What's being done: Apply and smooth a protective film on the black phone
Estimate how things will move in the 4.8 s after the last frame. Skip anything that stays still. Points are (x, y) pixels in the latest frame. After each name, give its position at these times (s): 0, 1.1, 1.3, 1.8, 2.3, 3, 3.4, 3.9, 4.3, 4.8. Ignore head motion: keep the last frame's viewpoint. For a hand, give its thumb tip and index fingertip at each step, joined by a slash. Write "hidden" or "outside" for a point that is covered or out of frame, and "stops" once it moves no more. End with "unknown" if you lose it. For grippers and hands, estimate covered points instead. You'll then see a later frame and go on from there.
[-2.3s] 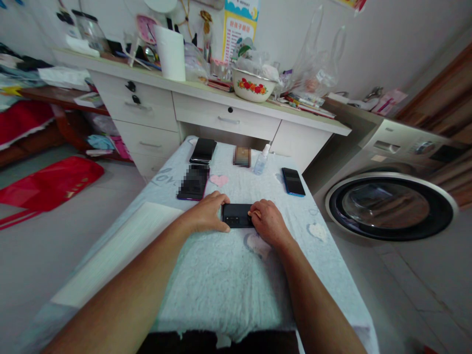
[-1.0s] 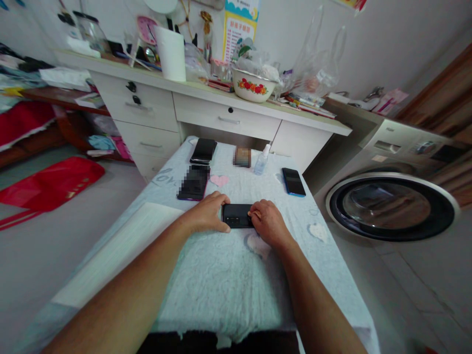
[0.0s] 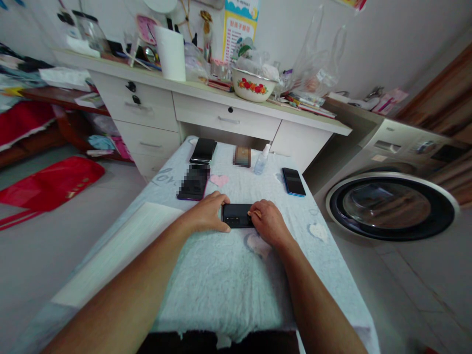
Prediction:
right hand: (253, 213)/(250, 214) (252, 212)/(250, 214) (252, 212)/(250, 213) (255, 209)/(254, 211) (260, 208)/(258, 209) (250, 216)/(247, 218) (246, 222)/(241, 224) (242, 216)/(240, 217) (250, 208)/(248, 210) (256, 206)/(254, 207)

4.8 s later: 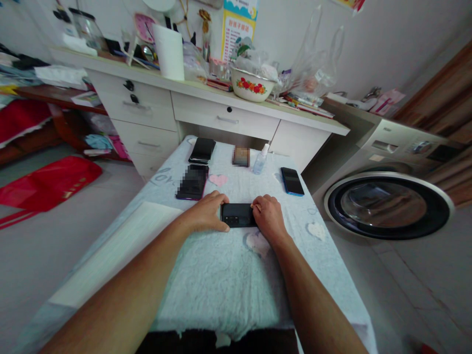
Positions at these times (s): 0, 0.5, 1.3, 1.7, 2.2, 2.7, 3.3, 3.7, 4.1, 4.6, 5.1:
right hand: (255, 206)/(253, 207) (247, 206)/(245, 208) (264, 204)/(263, 205) (263, 205)/(261, 206) (256, 208)/(253, 210) (262, 205)/(260, 207) (256, 210)/(253, 211) (255, 210)/(252, 211) (258, 206)/(256, 207) (267, 208)/(264, 209) (260, 211)/(258, 213)

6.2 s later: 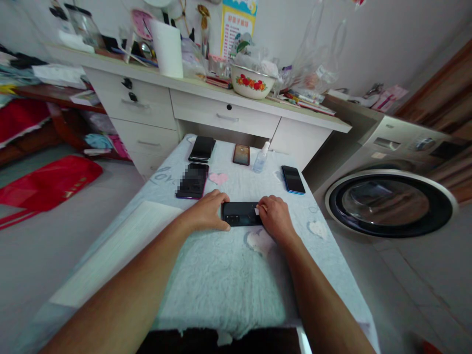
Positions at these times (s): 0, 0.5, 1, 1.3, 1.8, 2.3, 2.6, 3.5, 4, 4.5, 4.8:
right hand: (260, 206)/(259, 208) (256, 207)/(253, 209) (243, 216)/(241, 216) (242, 220)/(238, 221) (247, 213)/(244, 214) (256, 206)/(254, 207) (249, 208)/(246, 209) (250, 209)/(246, 210) (259, 205)/(257, 207) (260, 207)/(259, 209) (256, 211)/(253, 212)

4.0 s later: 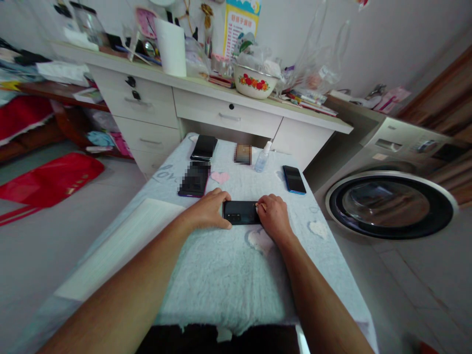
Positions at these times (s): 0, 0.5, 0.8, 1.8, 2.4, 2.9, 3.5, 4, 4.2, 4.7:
right hand: (260, 204)/(258, 206) (261, 206)/(260, 208) (257, 210)/(254, 211) (272, 207)/(270, 209) (259, 214)/(256, 214) (245, 220)/(242, 222) (256, 222)/(252, 222) (272, 220)/(268, 220) (276, 218)/(272, 219) (276, 220)/(272, 221)

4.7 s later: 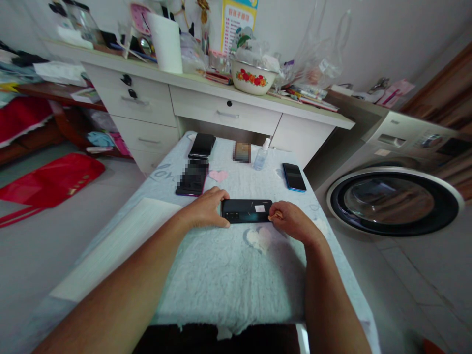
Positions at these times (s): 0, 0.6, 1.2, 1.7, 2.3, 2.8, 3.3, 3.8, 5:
right hand: (275, 218)/(271, 219) (263, 220)/(260, 222) (246, 222)/(242, 223) (247, 216)/(244, 219) (261, 208)/(259, 210) (245, 215)/(244, 217) (270, 216)/(268, 217) (275, 209)/(273, 210) (245, 198)/(244, 200)

